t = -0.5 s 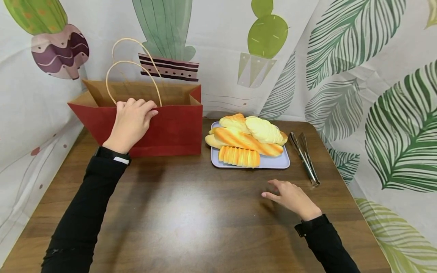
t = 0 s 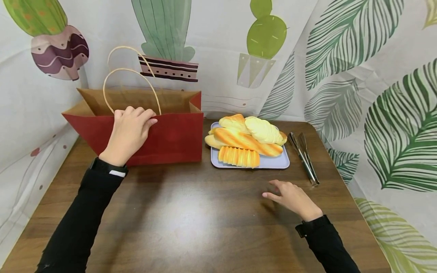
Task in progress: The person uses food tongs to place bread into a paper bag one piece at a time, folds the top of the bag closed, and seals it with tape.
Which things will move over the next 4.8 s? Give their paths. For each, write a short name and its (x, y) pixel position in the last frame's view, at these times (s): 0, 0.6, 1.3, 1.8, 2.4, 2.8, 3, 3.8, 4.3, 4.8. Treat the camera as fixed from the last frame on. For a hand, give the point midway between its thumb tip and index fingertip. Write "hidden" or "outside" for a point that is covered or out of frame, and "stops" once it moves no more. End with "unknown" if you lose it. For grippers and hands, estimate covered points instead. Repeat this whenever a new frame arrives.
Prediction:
red paper bag: (141, 129) (140, 144) (143, 155) (147, 159) (149, 162) stops
left hand: (152, 120) (155, 136) (160, 154) (162, 163) (164, 166) (165, 167) (165, 166) (129, 163) (79, 108) (77, 115)

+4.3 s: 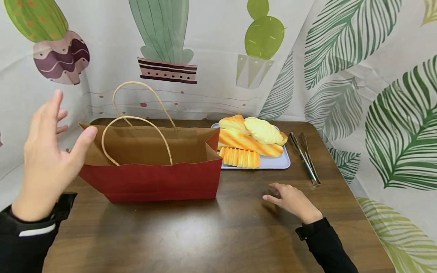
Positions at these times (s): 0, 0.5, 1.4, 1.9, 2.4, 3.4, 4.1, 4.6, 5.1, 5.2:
metal food tongs: (305, 159) (305, 159) (305, 159) (305, 159) (302, 149) (303, 143) (297, 136) (280, 140) (274, 143) (273, 143)
left hand: (78, 110) (77, 118) (82, 130) stops
right hand: (263, 191) (264, 191) (290, 165) (300, 162) (308, 164) (312, 159) (309, 153) (297, 158) (291, 159) (291, 158)

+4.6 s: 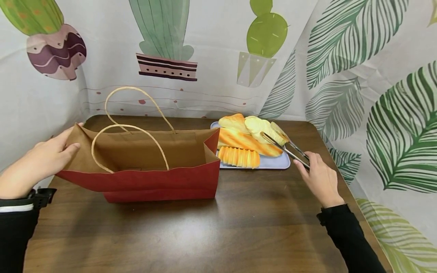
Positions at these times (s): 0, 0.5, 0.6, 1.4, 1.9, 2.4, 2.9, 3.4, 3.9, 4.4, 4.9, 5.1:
metal food tongs: (287, 146) (281, 149) (281, 149) (280, 144) (280, 145) (273, 141) (261, 141) (239, 143) (207, 143) (195, 145) (185, 150) (179, 155)
pale twisted bread: (262, 129) (262, 129) (263, 130) (265, 129) (262, 129) (250, 123) (229, 120) (200, 122) (164, 125) (149, 132) (150, 151) (151, 160)
right hand: (297, 159) (292, 160) (292, 158) (293, 161) (296, 162) (291, 161) (283, 157) (272, 156) (248, 153) (233, 157) (215, 155) (207, 157)

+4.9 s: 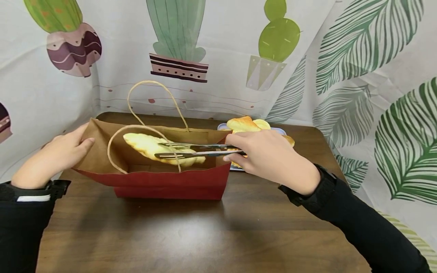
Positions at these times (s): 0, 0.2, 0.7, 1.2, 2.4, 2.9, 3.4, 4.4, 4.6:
metal food tongs: (199, 150) (193, 155) (185, 159) (190, 162) (192, 154) (206, 152) (218, 149) (273, 136) (277, 138)
pale twisted bread: (163, 149) (162, 158) (171, 165) hidden hidden hidden hidden hidden hidden
right hand: (227, 156) (219, 158) (203, 155) (203, 152) (210, 154) (225, 154) (234, 153) (284, 146) (287, 147)

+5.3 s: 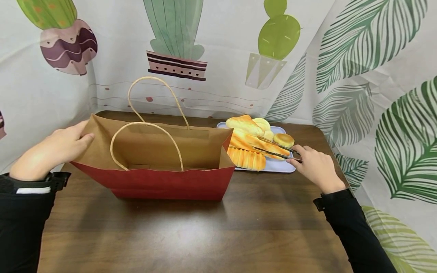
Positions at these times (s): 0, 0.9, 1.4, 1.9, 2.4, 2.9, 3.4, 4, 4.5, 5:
metal food tongs: (274, 149) (272, 148) (273, 146) (284, 143) (295, 134) (296, 133) (270, 133) (214, 122) (188, 114) (188, 125)
long golden baguette: (256, 144) (256, 143) (255, 142) (258, 137) (260, 125) (251, 122) (231, 129) (171, 126) (144, 120) (151, 130)
right hand: (288, 155) (284, 158) (287, 157) (299, 154) (314, 149) (321, 148) (304, 147) (259, 131) (236, 124) (224, 130)

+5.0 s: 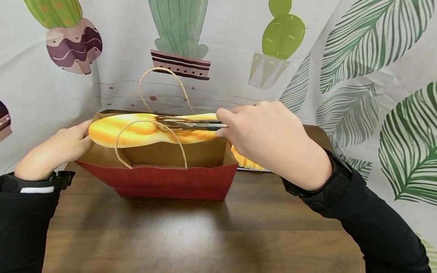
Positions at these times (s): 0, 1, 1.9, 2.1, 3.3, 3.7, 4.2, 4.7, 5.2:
metal food tongs: (193, 124) (179, 146) (199, 139) (209, 136) (283, 132) (278, 150) (269, 163) stops
long golden baguette: (157, 130) (171, 159) (176, 166) stops
right hand: (229, 130) (196, 144) (218, 140) (227, 137) (295, 141) (291, 158) (281, 168) (279, 169) (283, 171)

